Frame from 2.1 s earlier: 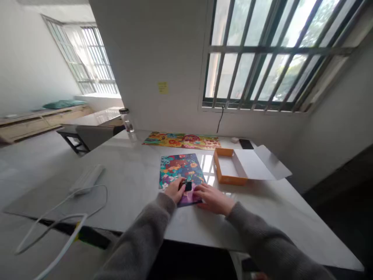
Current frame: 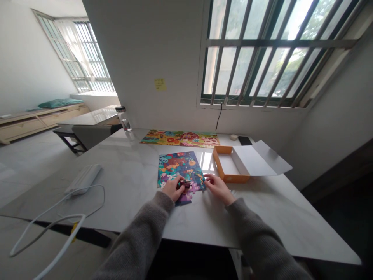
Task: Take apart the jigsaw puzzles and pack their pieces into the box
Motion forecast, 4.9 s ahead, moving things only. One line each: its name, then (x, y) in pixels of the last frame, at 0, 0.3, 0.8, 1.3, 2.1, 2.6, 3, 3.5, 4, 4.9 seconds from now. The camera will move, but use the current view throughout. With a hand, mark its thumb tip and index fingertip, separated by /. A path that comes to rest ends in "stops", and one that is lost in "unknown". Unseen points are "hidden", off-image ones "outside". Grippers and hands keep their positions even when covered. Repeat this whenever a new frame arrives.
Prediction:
right hand: (204, 182)/(202, 178) (205, 191)/(196, 182) (201, 179)/(195, 174) (191, 186)/(188, 171) (191, 183)/(188, 176) (202, 181)/(199, 177) (197, 183)/(194, 180) (194, 186)/(191, 175) (202, 181)/(197, 174) (190, 182)/(192, 183)

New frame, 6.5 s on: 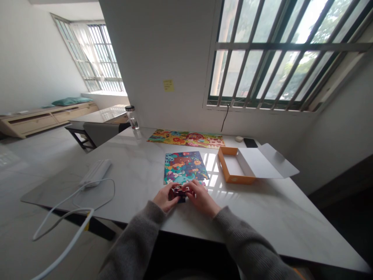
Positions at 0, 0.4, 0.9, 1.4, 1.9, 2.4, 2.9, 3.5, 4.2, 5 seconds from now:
stack of puzzle pieces: (180, 191) (169, 183) (172, 184) (172, 185) (174, 184) (175, 185) (168, 182) (168, 181) (168, 181) (188, 188)
left hand: (179, 198)/(180, 187) (171, 186)/(168, 181) (171, 185)/(170, 181) (171, 185)/(171, 181) (176, 184)/(171, 182) (177, 188)/(173, 184) (169, 182)/(165, 181) (168, 182)/(165, 181) (169, 183)/(166, 180) (190, 193)/(189, 187)
right hand: (188, 193)/(183, 190) (186, 197)/(182, 193) (181, 201)/(179, 197) (184, 191)/(180, 192) (187, 183)/(180, 178) (184, 187)/(179, 183) (181, 193)/(178, 187) (181, 188)/(179, 187) (188, 178)/(184, 177) (198, 187)/(194, 183)

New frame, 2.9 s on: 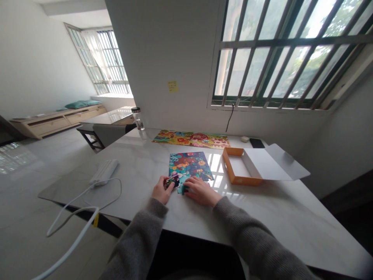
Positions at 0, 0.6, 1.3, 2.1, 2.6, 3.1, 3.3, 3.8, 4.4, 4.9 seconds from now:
stack of puzzle pieces: (173, 182) (172, 181) (173, 181) (192, 189) stops
left hand: (174, 182)/(169, 180) (173, 182)/(169, 181) (173, 182)/(170, 180) (194, 194)/(193, 187) (193, 194)/(192, 188) (192, 193)/(190, 187) (192, 194)/(190, 186) (191, 193)/(190, 186) (195, 195)/(191, 184) (192, 193)/(191, 186)
right hand: (185, 194)/(182, 187) (185, 188)/(183, 187) (192, 178)/(188, 177) (203, 188)/(198, 183) (208, 183)/(203, 179) (204, 196)/(205, 185) (207, 197)/(207, 187) (208, 201)/(209, 191) (204, 183)/(206, 185) (209, 179)/(207, 178)

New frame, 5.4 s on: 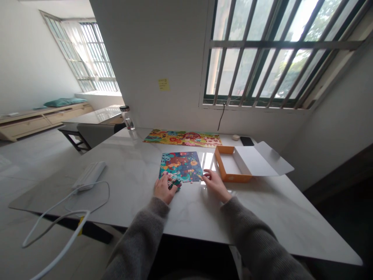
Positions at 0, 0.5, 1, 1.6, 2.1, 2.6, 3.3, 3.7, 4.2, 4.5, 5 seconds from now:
dark blue jigsaw puzzle: (180, 166) (181, 167) (188, 170) stops
stack of puzzle pieces: (174, 184) (175, 186) (178, 189) (180, 189) (186, 193) stops
left hand: (174, 186)/(172, 180) (175, 187)/(175, 181) (177, 191)/(178, 186) (179, 193)/(180, 186) (186, 197)/(187, 190) (186, 198)/(187, 187) (185, 201)/(186, 189) (183, 198)/(185, 188) (185, 198)/(189, 186) stops
right hand: (203, 177)/(202, 171) (203, 181)/(196, 176) (206, 182)/(200, 181) (208, 177)/(208, 178) (202, 181)/(204, 176) (200, 186)/(197, 174) (195, 198)/(189, 189) (205, 184)/(201, 181) (203, 184)/(198, 178) (199, 185)/(193, 183) (204, 175)/(204, 178)

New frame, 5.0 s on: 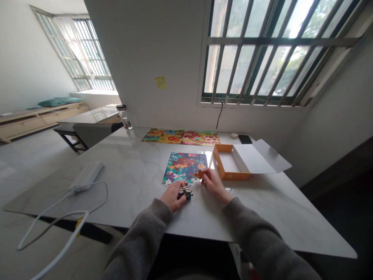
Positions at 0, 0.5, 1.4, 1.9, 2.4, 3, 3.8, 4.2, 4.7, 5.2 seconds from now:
stack of puzzle pieces: (185, 191) (185, 190) (180, 190) (179, 189) (179, 189) (179, 190) (182, 192) (199, 189) stops
left hand: (184, 196)/(187, 185) (183, 197)/(186, 183) (180, 195)/(181, 184) (179, 193)/(180, 182) (179, 193)/(180, 183) (180, 196)/(178, 183) (179, 201)/(181, 186) (165, 186)/(169, 176) (170, 187)/(174, 180) (171, 182)/(177, 182)
right hand: (202, 174)/(202, 176) (202, 181)/(199, 184) (200, 183)/(197, 178) (194, 184)/(190, 176) (194, 174)/(190, 174) (189, 198)/(177, 196) (187, 199)/(180, 181) (203, 193)/(196, 181) stops

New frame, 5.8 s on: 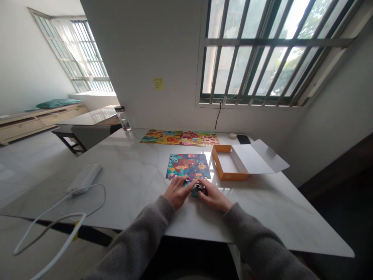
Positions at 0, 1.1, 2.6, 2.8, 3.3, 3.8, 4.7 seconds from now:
left hand: (187, 188)/(196, 180) (191, 194)/(190, 194) (177, 182)/(181, 179) (178, 178)/(180, 178) (187, 190)/(188, 191) (191, 193)/(193, 193) (192, 193)/(195, 177)

